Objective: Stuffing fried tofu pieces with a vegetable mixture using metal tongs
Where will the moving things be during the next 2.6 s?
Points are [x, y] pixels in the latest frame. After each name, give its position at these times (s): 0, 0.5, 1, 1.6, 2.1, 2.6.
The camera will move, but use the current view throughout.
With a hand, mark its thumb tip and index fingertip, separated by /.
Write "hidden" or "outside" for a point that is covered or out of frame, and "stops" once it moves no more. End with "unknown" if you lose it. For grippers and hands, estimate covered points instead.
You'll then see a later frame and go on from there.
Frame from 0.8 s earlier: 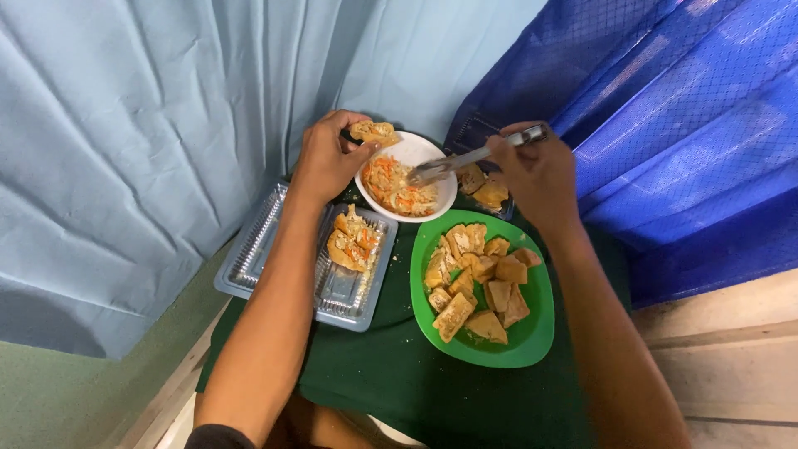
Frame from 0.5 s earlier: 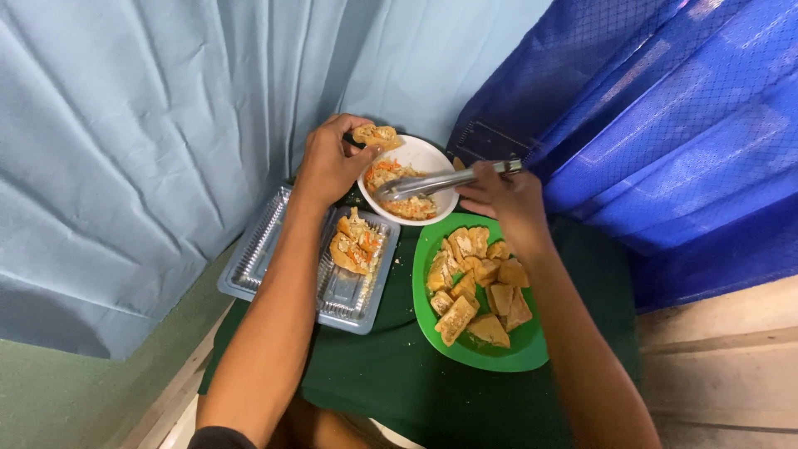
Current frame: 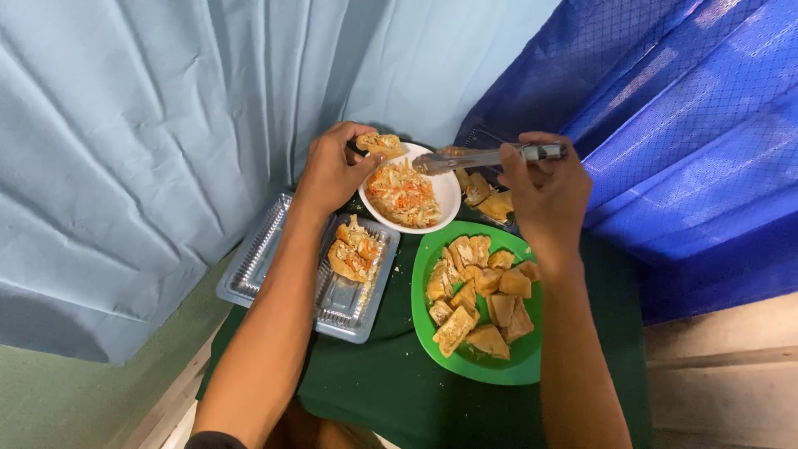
metal tongs: [486, 157] [475, 165] [481, 166] [508, 153] [501, 157] [502, 159]
split fried tofu piece: [380, 145] [387, 146] [387, 147] [400, 160] [397, 161] [392, 156]
left hand: [377, 158]/[372, 135] [385, 162]/[381, 138] [386, 163]/[377, 139] [398, 175]/[394, 149] [397, 177]/[393, 151] [390, 170]/[382, 146]
right hand: [506, 150]/[522, 141] [489, 158]/[500, 149] [491, 162]/[499, 156] [533, 147]/[538, 138] [523, 151]/[529, 143] [517, 153]/[530, 147]

